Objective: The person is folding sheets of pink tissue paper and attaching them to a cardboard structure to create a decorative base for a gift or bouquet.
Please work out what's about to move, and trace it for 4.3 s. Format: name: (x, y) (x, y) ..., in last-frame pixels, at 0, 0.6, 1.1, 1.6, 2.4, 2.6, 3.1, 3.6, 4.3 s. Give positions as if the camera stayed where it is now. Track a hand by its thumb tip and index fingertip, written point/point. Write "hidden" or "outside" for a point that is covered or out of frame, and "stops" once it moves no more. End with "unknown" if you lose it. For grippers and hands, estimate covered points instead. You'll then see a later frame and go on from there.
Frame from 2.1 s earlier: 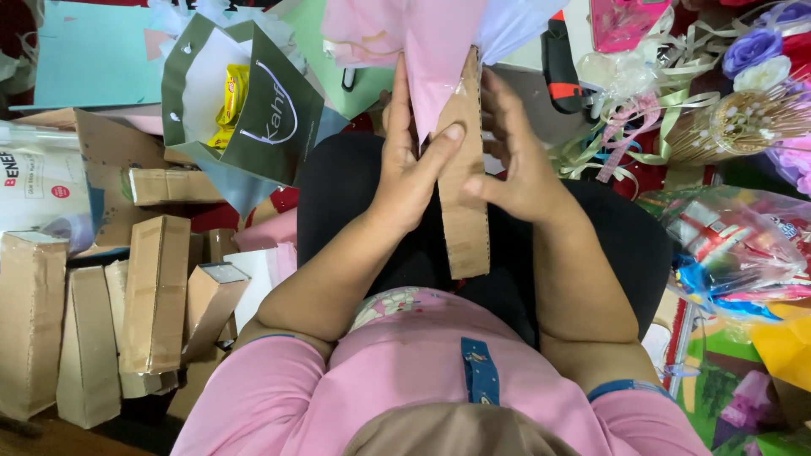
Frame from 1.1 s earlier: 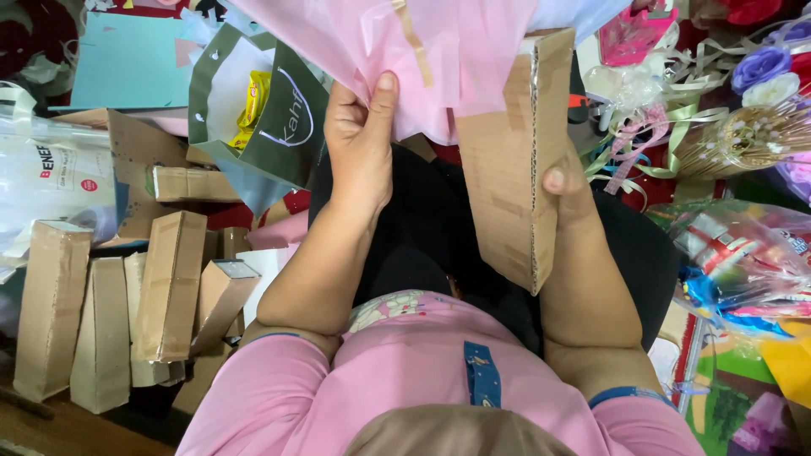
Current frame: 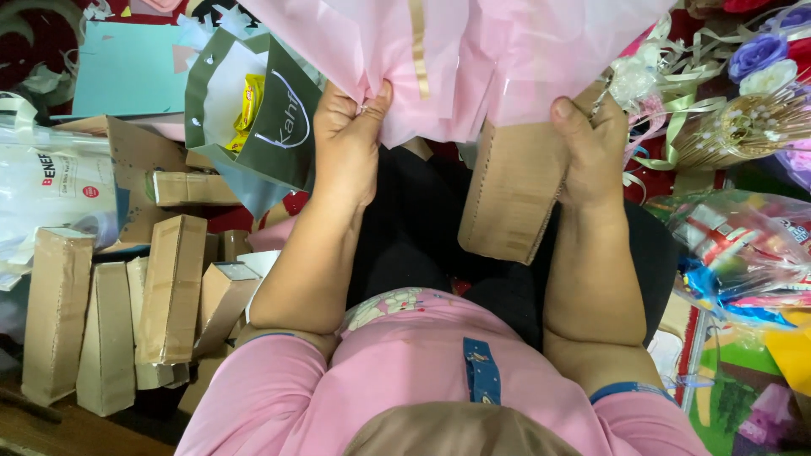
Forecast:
cardboard box base with tissue trim: (526, 171) (551, 227) (703, 254) (568, 166) (577, 146) (556, 156) (595, 148) (502, 173) (502, 173)
folded pink tissue sheet with gold edge: (348, 44) (327, 51) (171, 86) (256, 46) (147, 115) (116, 124) (88, 128) (340, 89) (408, 99)
folded pink tissue sheet with gold edge: (437, 63) (461, 128) (344, 66) (340, 75) (308, 125) (244, 150) (211, 120) (464, 104) (524, 98)
strip of clear tape: hidden hidden hidden (401, 58) (383, 165) (318, 210) (307, 125) hidden hidden
left hand: (389, 89)/(383, 64) (366, 91)/(360, 65) (302, 84)/(305, 71) (291, 76)/(292, 46) (246, 132)/(231, 82) (259, 142)/(248, 96) (279, 145)/(274, 100) (391, 147)/(396, 138) (393, 130)/(411, 107)
right hand: (552, 104)/(559, 113) (616, 115)/(598, 88) outside/(793, 90) (628, 93)/(627, 53) (616, 109)/(651, 47) (547, 140)/(583, 63) (510, 148)/(517, 95) (496, 194)/(466, 114) (529, 113)/(568, 68)

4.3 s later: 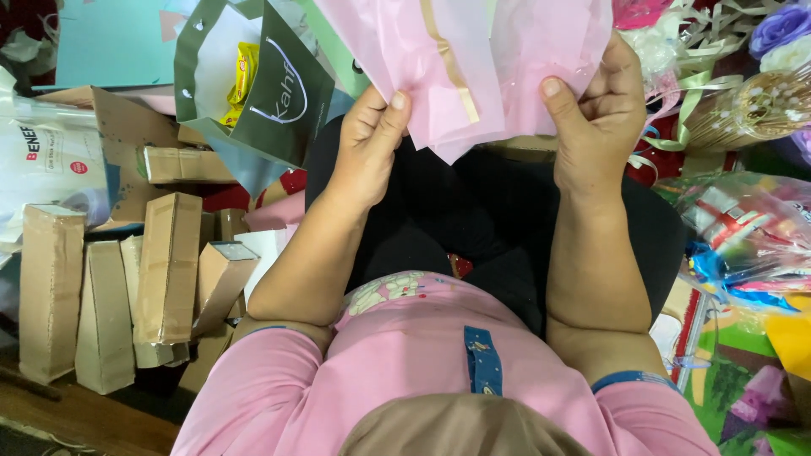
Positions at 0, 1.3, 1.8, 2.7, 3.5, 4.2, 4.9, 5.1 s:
folded pink tissue sheet with gold edge: (418, 63) (374, 46) (304, 54) (310, 67) (413, 119) (439, 85) (486, 105) (511, 102)
folded pink tissue sheet with gold edge: (545, 63) (469, 83) (417, 89) (416, 116) (515, 70) (537, 73) (558, 74) (548, 64)
strip of clear tape: hidden (493, 168) (492, 172) (534, 120) (560, 119) (509, 125) (574, 98) (543, 116)
left hand: (402, 98)/(421, 73) (497, 136)/(495, 147) (471, 118)/(428, 177) (473, 132)/(488, 160) (497, 157)/(498, 126) (484, 146)/(480, 151) (493, 154)/(491, 145) (508, 162)/(499, 115)
right hand: (549, 81)/(594, 30) (522, 146)/(515, 146) (495, 145)/(494, 146) (525, 116)/(532, 134) (544, 117)/(542, 134) (526, 112)/(518, 127) (566, 99)/(559, 120) (548, 110)/(544, 126)

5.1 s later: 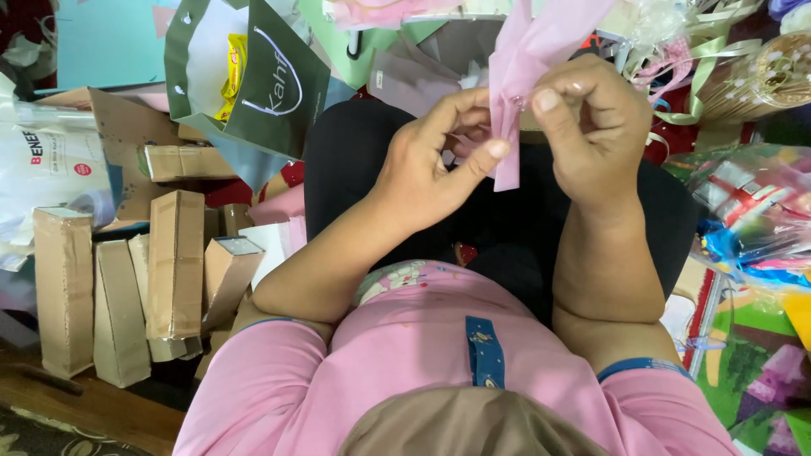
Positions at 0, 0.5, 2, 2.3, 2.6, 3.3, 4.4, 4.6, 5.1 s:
folded pink tissue sheet with gold edge: (507, 82) (484, 76) (349, 103) (397, 162) (458, 220) stops
folded pink tissue sheet with gold edge: (542, 38) (530, 69) (732, 82) (649, 74) (564, 52) (496, 95) (412, 87) (400, 77) (407, 78)
strip of clear tape: (539, 95) (511, 101) hidden (726, 57) (589, 71) (505, 126) hidden hidden hidden
left hand: (503, 147)/(492, 97) (462, 105)/(461, 115) (306, 99)/(307, 105) (322, 176)/(318, 189) (268, 154)/(264, 108) (487, 142)/(483, 169) (380, 108)/(378, 148) (370, 103)/(367, 143) (385, 106)/(382, 145)
right hand: (544, 89)/(540, 106) (543, 89)/(539, 105) (810, 75)/(810, 11) (758, 49)/(734, 62) (638, 71)/(639, 70) (511, 133)/(507, 124) (808, 57)/outside (808, 31)/(797, 35) (658, 34)/(660, 34)

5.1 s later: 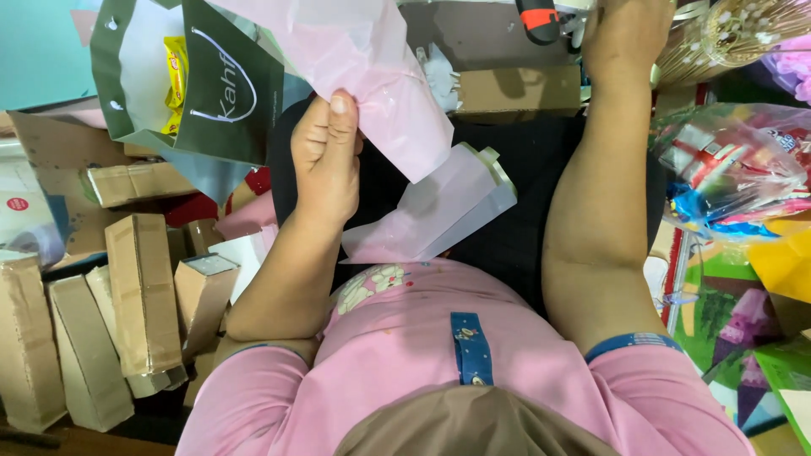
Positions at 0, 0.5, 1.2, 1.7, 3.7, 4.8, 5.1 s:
folded pink tissue sheet with gold edge: (361, 70) (383, 75) (405, 79) (431, 60) (361, 72) (403, 87) (399, 91)
left hand: (341, 102)/(344, 143) (356, 104)/(364, 144) (361, 84)/(415, 82) (438, 133)/(429, 115) (289, 80)/(299, 85) (323, 87)/(328, 93) (322, 88)/(328, 93)
right hand: outside outside (447, 125)/(446, 114) (434, 127)/(440, 122) unknown

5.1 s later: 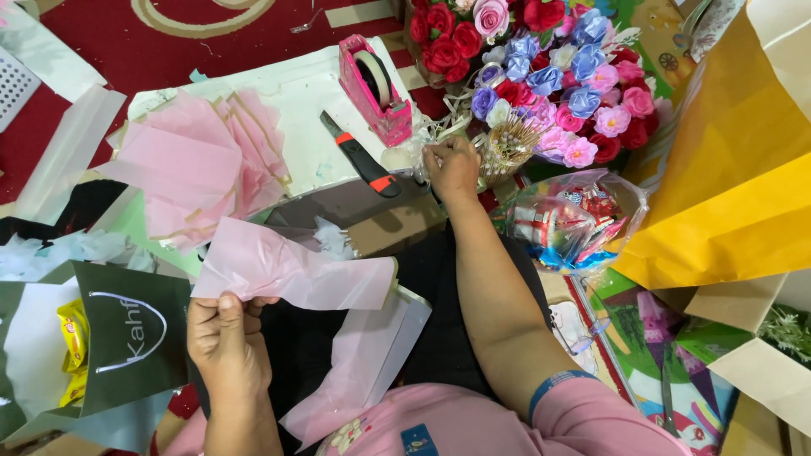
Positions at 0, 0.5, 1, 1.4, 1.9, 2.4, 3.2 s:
folded pink tissue sheet with gold edge: (291, 272) (292, 268) (296, 268) (307, 263) (309, 259) (307, 259) (364, 250)
left hand: (225, 297)/(232, 297) (224, 292)/(231, 291) (225, 291)/(232, 290) (235, 286)/(240, 285) (235, 283)/(240, 278) (225, 277)/(228, 282) (280, 267)/(295, 258)
right hand: (425, 150)/(427, 147) (424, 151)/(426, 148) (423, 151)/(428, 139) (426, 150)/(429, 138) (425, 152)/(422, 140) (341, 250)/(338, 197) (339, 243)/(331, 240)

